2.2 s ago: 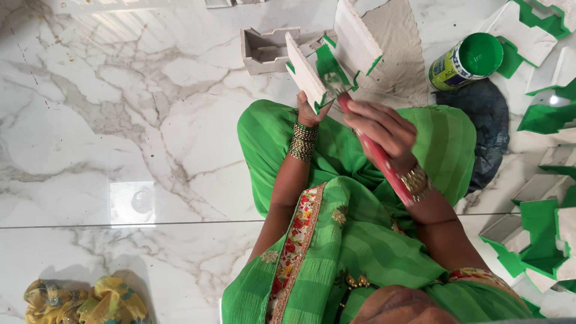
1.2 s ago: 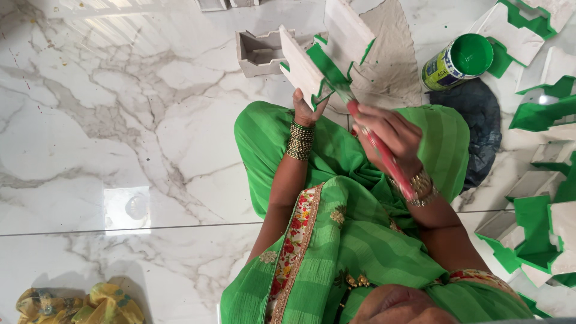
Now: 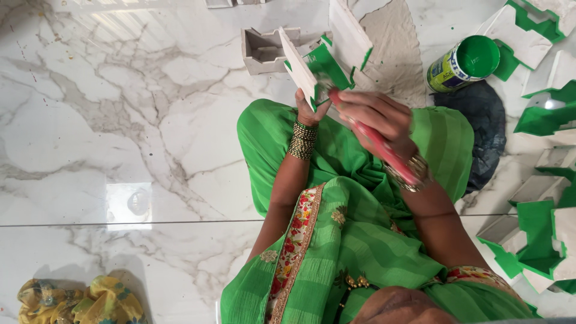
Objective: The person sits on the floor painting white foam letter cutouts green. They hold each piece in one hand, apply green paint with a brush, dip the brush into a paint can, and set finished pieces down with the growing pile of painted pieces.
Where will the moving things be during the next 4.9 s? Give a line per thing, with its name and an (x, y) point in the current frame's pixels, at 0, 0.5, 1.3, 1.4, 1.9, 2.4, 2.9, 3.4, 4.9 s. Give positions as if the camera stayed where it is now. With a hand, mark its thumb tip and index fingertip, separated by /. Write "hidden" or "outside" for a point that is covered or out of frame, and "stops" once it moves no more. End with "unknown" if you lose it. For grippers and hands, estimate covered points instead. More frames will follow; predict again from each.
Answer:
white and green foam cutout: (326, 58) (309, 54) (315, 46) (312, 47) (313, 55) (323, 61) (321, 54) (320, 49) (312, 48)
red-handled paintbrush: (364, 129) (508, 118) (393, 103) (377, 93) (345, 95) (355, 98) (358, 93) (369, 103) (372, 114)
left hand: (296, 86)/(321, 68) (285, 78)/(304, 52) (305, 61)/(331, 38) (311, 62)/(329, 43) (330, 74)/(324, 58) (314, 76)/(315, 59) (316, 74)/(314, 52) (299, 75)/(316, 58) (299, 60)/(312, 42)
right hand: (344, 111)/(343, 106) (484, 106)/(502, 107) (367, 91)/(386, 83) (352, 81)/(367, 71) (325, 86)/(334, 76) (331, 83)/(341, 73) (333, 78)/(341, 66) (338, 87)/(348, 75) (349, 103)/(353, 90)

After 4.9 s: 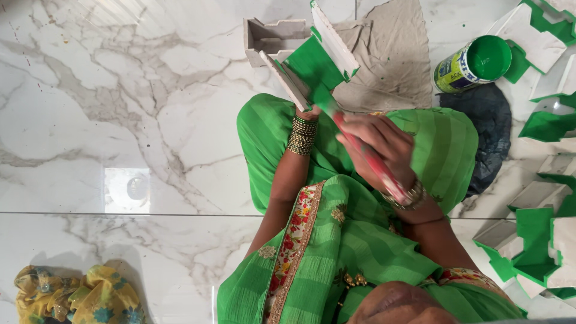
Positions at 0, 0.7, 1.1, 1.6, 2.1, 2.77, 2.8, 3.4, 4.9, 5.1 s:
white and green foam cutout: (310, 59) (308, 45) (347, 16) outside (371, 14) (372, 36) (371, 36) (349, 40) (321, 61) (319, 69)
red-handled paintbrush: (363, 149) (533, 72) (535, 32) (538, 7) (542, 35) (546, 66) (552, 66) (545, 99) (462, 156) (401, 163)
left hand: (296, 72)/(310, 53) (282, 74)/(301, 48) (323, 36)/(342, 16) (348, 9)/outside (341, 37)/(364, 15) (343, 60)/(362, 36) (342, 61)/(361, 36) (321, 66)/(343, 42) (310, 83)/(337, 49) (311, 73)/(344, 38)
right hand: (341, 135)/(345, 125) (515, 55)/(534, 60) (522, 28)/(536, 23) (524, 3)/outside (535, 28)/(543, 25) (539, 56)/(549, 53) (543, 56)/(553, 53) (544, 82)/(566, 84) (451, 160)/(473, 156) (391, 166)/(404, 165)

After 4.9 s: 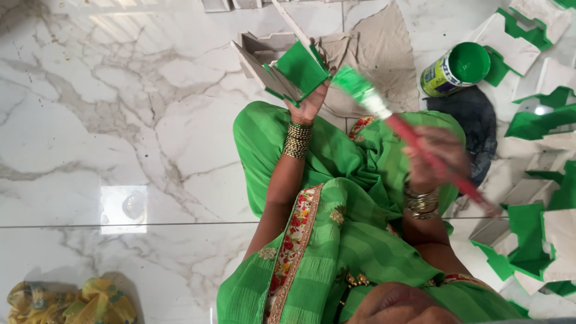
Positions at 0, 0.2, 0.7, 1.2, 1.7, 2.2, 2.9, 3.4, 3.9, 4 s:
white and green foam cutout: (290, 63) (287, 70) (286, 72) (297, 82) (300, 84) (304, 85) (300, 82) (279, 79) (271, 76) (270, 75)
red-handled paintbrush: (416, 141) (359, 150) (338, 154) (325, 138) (321, 136) (320, 137) (322, 132) (354, 148) (328, 134) (326, 145)
left hand: (280, 83)/(304, 52) (279, 74)/(308, 41) (294, 68)/(308, 38) (296, 64)/(316, 40) (292, 68)/(316, 42) (294, 63)/(316, 41) (295, 66)/(311, 42) (287, 70)/(302, 43) (283, 62)/(292, 35) (282, 61)/(291, 34)
right hand: (407, 145)/(425, 141) (351, 153)/(361, 150) (328, 150)/(336, 148) (316, 135)/(321, 131) (314, 131)/(315, 129) (312, 130)/(316, 130) (309, 125)/(315, 117) (336, 144)/(349, 132) (315, 133)/(321, 123) (317, 143)/(320, 135)

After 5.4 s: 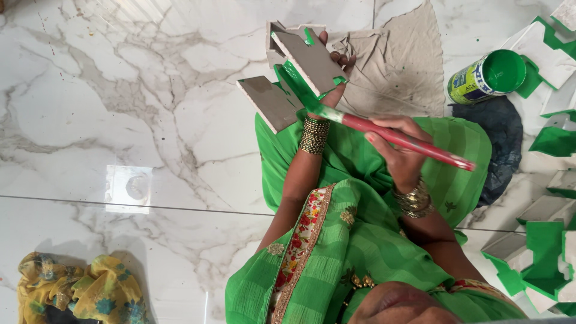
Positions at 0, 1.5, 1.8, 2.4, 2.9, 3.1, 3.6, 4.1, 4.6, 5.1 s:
white and green foam cutout: (293, 77) (293, 68) (287, 66) (293, 62) (292, 59) (293, 57) (293, 57) (295, 54) (293, 57) (292, 65)
red-handled paintbrush: (385, 133) (346, 126) (378, 161) (357, 125) (389, 137) (390, 134) (384, 130) (384, 122) (379, 127) (378, 123)
left hand: (309, 54)/(324, 35) (316, 58)/(330, 36) (307, 63)/(326, 35) (320, 56)/(334, 30) (313, 55)/(332, 30) (313, 58)/(333, 29) (312, 58)/(334, 29) (312, 56)/(336, 27) (311, 59)/(334, 31) (316, 55)/(335, 35)
right hand: (368, 134)/(377, 123) (336, 123)/(336, 123) (362, 157)/(366, 158) (348, 123)/(346, 125) (377, 135)/(385, 138) (378, 133)/(387, 134) (373, 131)/(381, 131) (372, 123)/(380, 123) (368, 129)/(376, 129) (366, 121)/(372, 123)

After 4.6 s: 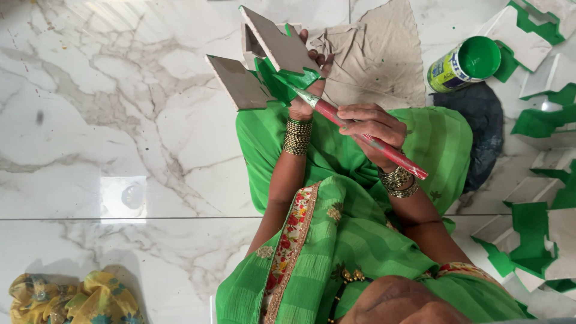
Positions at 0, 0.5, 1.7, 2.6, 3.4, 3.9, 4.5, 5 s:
white and green foam cutout: (265, 61) (267, 68) (273, 64) (278, 57) (281, 67) (279, 67) (282, 75) (280, 68)
red-handled paintbrush: (350, 127) (349, 122) (352, 118) (349, 106) (348, 118) (344, 132) (367, 139) (365, 129)
left hand: (283, 62)/(304, 33) (289, 57)/(307, 36) (295, 56)/(311, 35) (299, 45)/(312, 29) (292, 66)/(316, 39) (297, 61)/(313, 41) (296, 77)/(317, 48) (294, 66)/(315, 43)
right hand: (340, 129)/(347, 128) (338, 121)/(344, 123) (339, 117)/(343, 117) (339, 106)/(341, 106) (337, 113)/(342, 114) (336, 130)/(336, 132) (357, 141)/(366, 144) (355, 128)/(359, 131)

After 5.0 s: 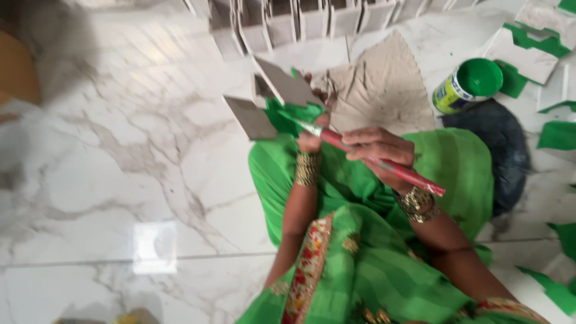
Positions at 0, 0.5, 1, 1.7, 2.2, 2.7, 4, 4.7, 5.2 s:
white and green foam cutout: (275, 103) (270, 103) (281, 109) (280, 102) (281, 102) (277, 101) (316, 86) (341, 85) (348, 79)
red-handled paintbrush: (361, 152) (354, 145) (374, 160) (369, 140) (374, 143) (372, 136) (523, 96) (530, 86) (524, 83)
left hand: (288, 98)/(308, 75) (283, 100)/(300, 77) (292, 114)/(315, 85) (289, 102)/(311, 75) (291, 100)/(311, 75) (291, 99)/(309, 72) (302, 107)/(318, 83) (324, 106)/(343, 84) (331, 100)/(350, 78)
right hand: (350, 153)/(354, 155) (344, 146)/(344, 145) (365, 163)/(367, 163) (357, 142)/(359, 139) (359, 143)/(362, 140) (359, 137)/(361, 134) (541, 87)/(538, 86) (541, 84)/(541, 82) (542, 84)/(520, 90)

